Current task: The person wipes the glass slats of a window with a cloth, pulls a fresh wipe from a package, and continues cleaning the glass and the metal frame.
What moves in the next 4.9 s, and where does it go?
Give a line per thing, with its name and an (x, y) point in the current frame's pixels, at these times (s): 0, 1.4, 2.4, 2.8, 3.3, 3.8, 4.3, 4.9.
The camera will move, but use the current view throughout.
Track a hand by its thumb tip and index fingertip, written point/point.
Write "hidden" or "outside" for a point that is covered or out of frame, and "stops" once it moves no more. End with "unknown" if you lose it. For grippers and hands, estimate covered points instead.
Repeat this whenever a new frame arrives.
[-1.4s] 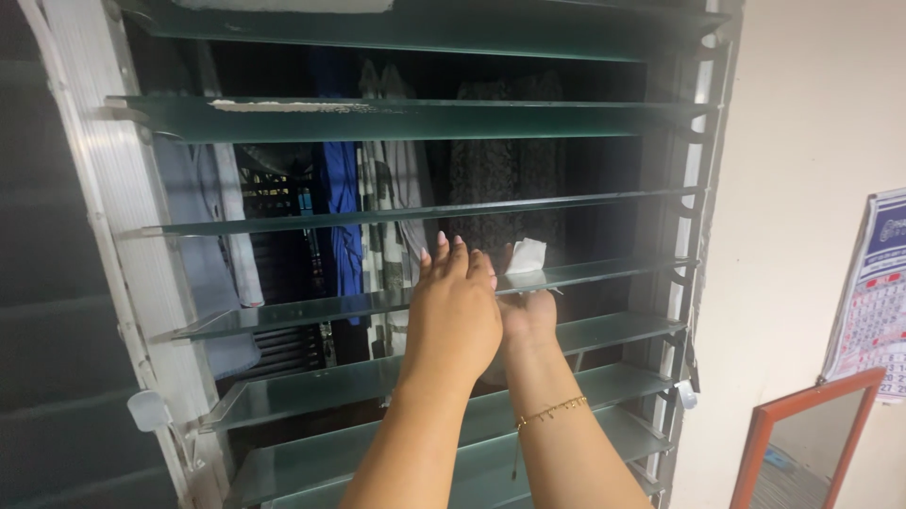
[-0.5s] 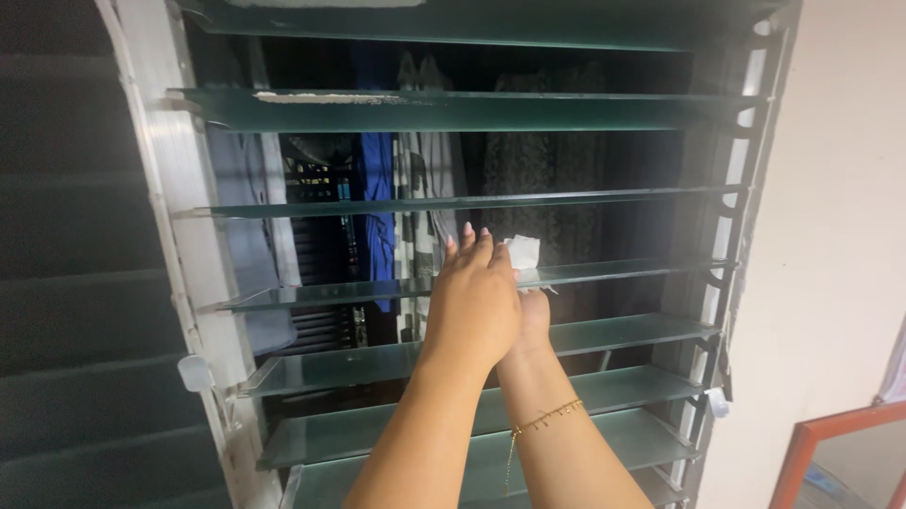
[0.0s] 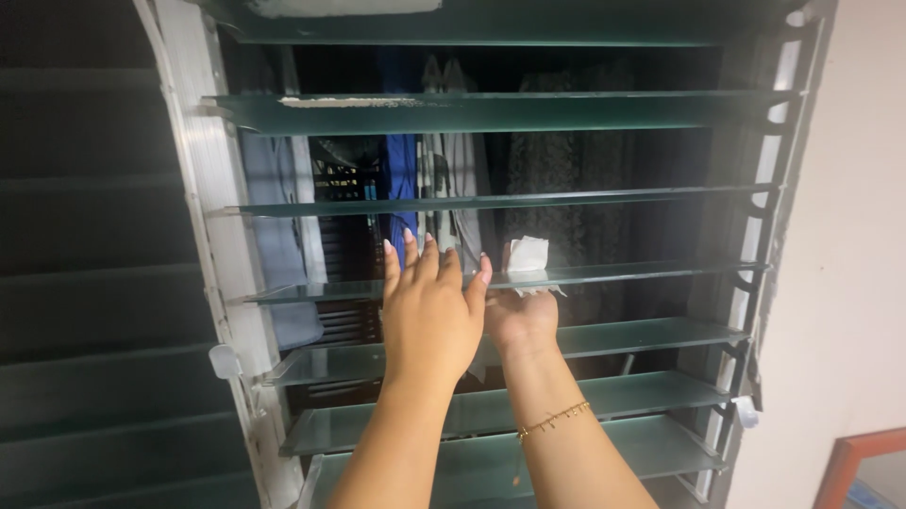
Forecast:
white cleaning wipe: (528, 263) (456, 267) (407, 271) (372, 274) (350, 274) (363, 270) (338, 274) (295, 272)
left hand: (486, 267)/(450, 251) (460, 283)/(441, 259) (385, 308)/(365, 254) (317, 319)/(311, 278) (256, 309)/(275, 295) (255, 308)/(270, 301) (251, 305)/(267, 298) (240, 306)/(259, 297)
right hand: (534, 270)/(523, 245) (461, 273)/(433, 248) (421, 274)/(387, 249) (382, 282)/(349, 269) (380, 282)/(346, 259) (388, 278)/(372, 256) (373, 285)/(349, 253) (324, 283)/(274, 258)

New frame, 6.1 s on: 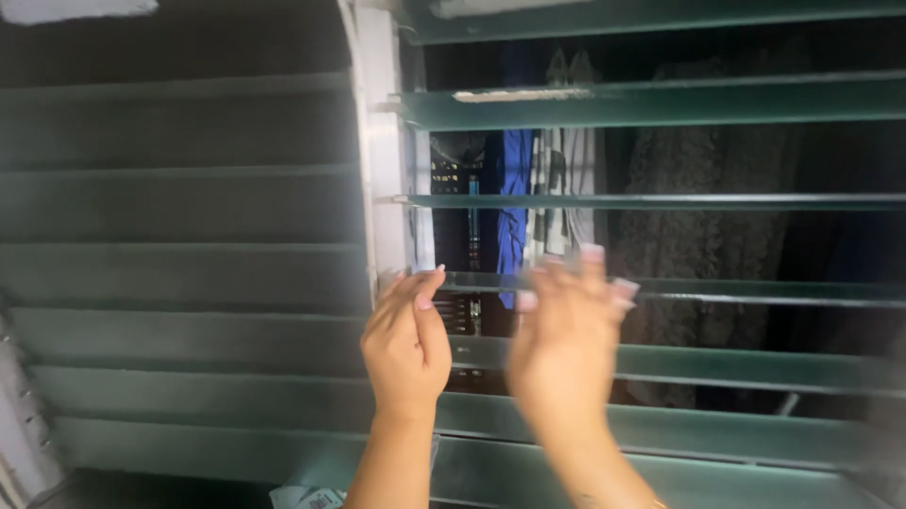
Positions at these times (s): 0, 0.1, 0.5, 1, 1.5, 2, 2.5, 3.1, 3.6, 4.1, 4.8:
white cleaning wipe: (561, 263) (489, 257) (534, 284) (471, 276) (550, 258) (717, 262) (874, 264) (844, 284) (758, 302) (835, 281) (683, 283)
left hand: (420, 293)/(438, 275) (416, 294)/(435, 275) (413, 297)/(434, 283) (404, 273)/(398, 236) (528, 294)/(533, 261) (654, 322)/(649, 284) (727, 322)/(711, 286) (732, 297)/(709, 262) (718, 288)/(700, 256) (634, 286)/(615, 258) (532, 292)/(520, 265)
right hand: (532, 300)/(533, 272) (475, 315)/(476, 267) (571, 323)/(542, 283) (460, 332)/(447, 285) (562, 340)/(541, 274) (735, 340)/(737, 279) (900, 343)/outside (901, 289)/(888, 296) (765, 246)/(766, 277) (841, 256)/(839, 272) (689, 259)/(668, 274)

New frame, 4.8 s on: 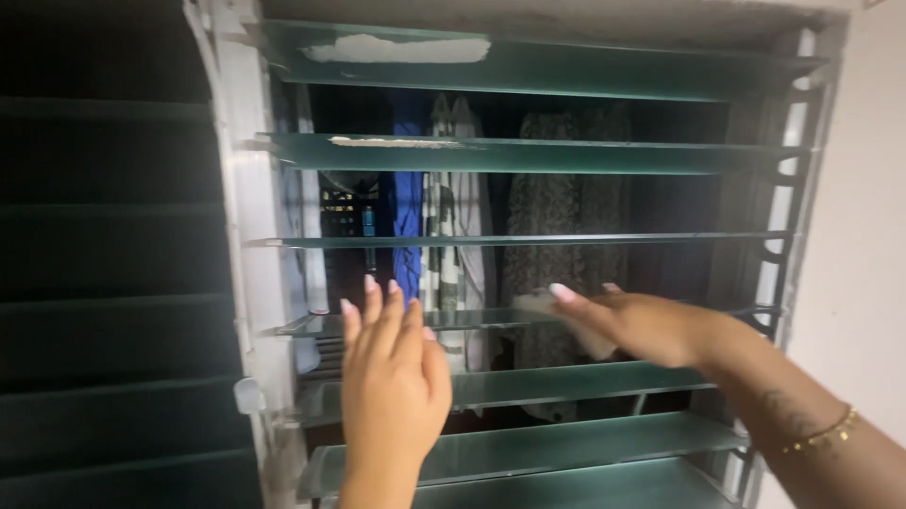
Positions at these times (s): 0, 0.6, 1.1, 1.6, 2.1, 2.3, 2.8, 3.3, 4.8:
white cleaning wipe: (555, 311) (377, 314) (503, 301) (636, 287) (777, 272) (844, 187) (837, 33) (813, 42) (847, 88)
left hand: (425, 332)/(412, 305) (306, 345)/(296, 308) (352, 308)/(343, 264) (648, 269)/(646, 229) (785, 186)/(779, 153) (775, 164)/(783, 109) (772, 176)/(765, 90) (797, 171)/(775, 81) (803, 168)/(780, 84)
right hand: (558, 290)/(543, 303) (333, 322)/(349, 323) (364, 359)/(367, 356) (646, 330)/(644, 331) (821, 274)/(780, 274) outside/(902, 161) (865, 15)/outside (823, 61)/(804, 52) (816, 141)/(809, 106)

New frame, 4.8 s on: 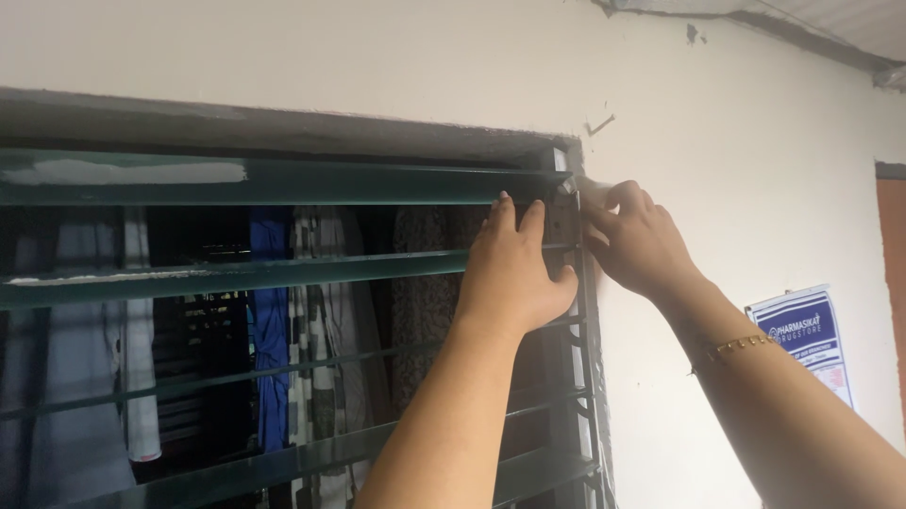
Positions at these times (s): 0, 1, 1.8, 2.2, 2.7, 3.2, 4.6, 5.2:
white cleaning wipe: (595, 195) (604, 270) (590, 243) (635, 190) (608, 290) (614, 369) (613, 365) (612, 401)
left hand: (566, 270)/(533, 198) (566, 273)/(536, 206) (564, 278)/(536, 213) (566, 282)/(540, 216) (566, 282)/(538, 219) (554, 286)/(548, 238) (527, 421)/(531, 403) (524, 418)/(535, 397)
right hand: (586, 239)/(573, 210) (598, 302)/(601, 300) (588, 261)/(573, 257) (658, 181)/(654, 188) (589, 329)/(581, 323) (610, 408)/(603, 405) (622, 366)/(613, 361) (604, 420)/(598, 406)

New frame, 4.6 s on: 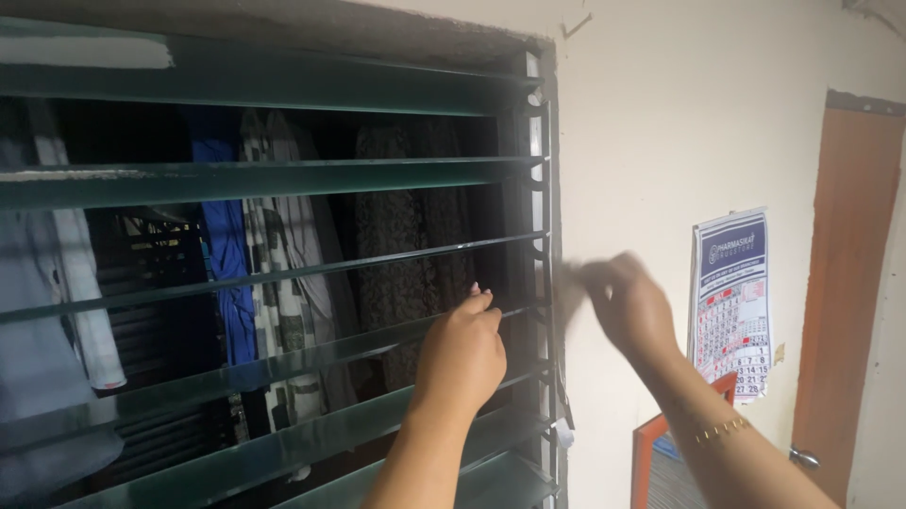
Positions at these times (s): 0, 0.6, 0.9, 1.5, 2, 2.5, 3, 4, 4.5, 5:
white cleaning wipe: (575, 279) (570, 312) (571, 337) (570, 321) (578, 324) (579, 295) (575, 263) (555, 197) (609, 116) (556, 128)
left hand: (490, 328)/(494, 313) (488, 325)/(499, 306) (487, 327)/(499, 306) (489, 333)/(501, 311) (487, 329)/(502, 311) (493, 314)/(506, 294) (498, 314)/(507, 297) (499, 243)/(497, 217) (496, 237)/(500, 243) (516, 185)/(525, 174)
right hand: (584, 279)/(575, 275) (561, 330)/(557, 318) (564, 361)/(560, 345) (569, 331)/(566, 327) (585, 325)/(576, 328) (590, 296)/(579, 299) (583, 271)/(569, 287) (564, 206)/(555, 210) (611, 105)/(606, 128) (547, 123)/(564, 141)

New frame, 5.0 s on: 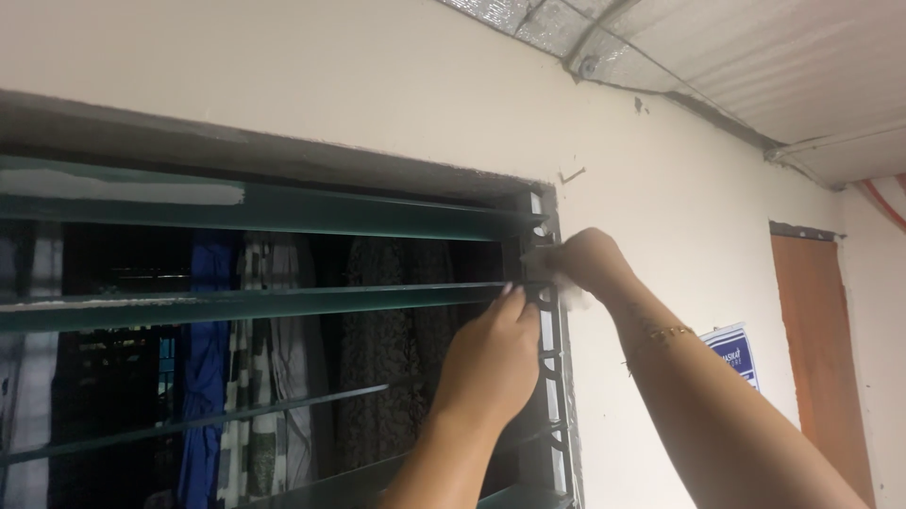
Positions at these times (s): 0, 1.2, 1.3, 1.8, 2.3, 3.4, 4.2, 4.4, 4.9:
white cleaning wipe: (542, 263) (572, 185) (558, 209) (528, 247) (613, 219) (552, 321) (570, 382) (557, 400) (567, 468)
left hand: (519, 325)/(525, 313) (501, 311)/(500, 285) (501, 312)/(500, 284) (503, 315)/(501, 284) (502, 311)/(503, 291) (508, 314)/(506, 299) (511, 315)/(510, 311) (536, 316)/(546, 293) (535, 460)/(541, 431)
right hand: (535, 260)/(550, 274) (578, 193)/(572, 195) (570, 221)/(560, 213) (531, 250)/(517, 245) (627, 221)/(629, 216) (553, 323)/(569, 331) (584, 387)/(578, 379) (566, 402)/(561, 399) (584, 470)/(586, 469)

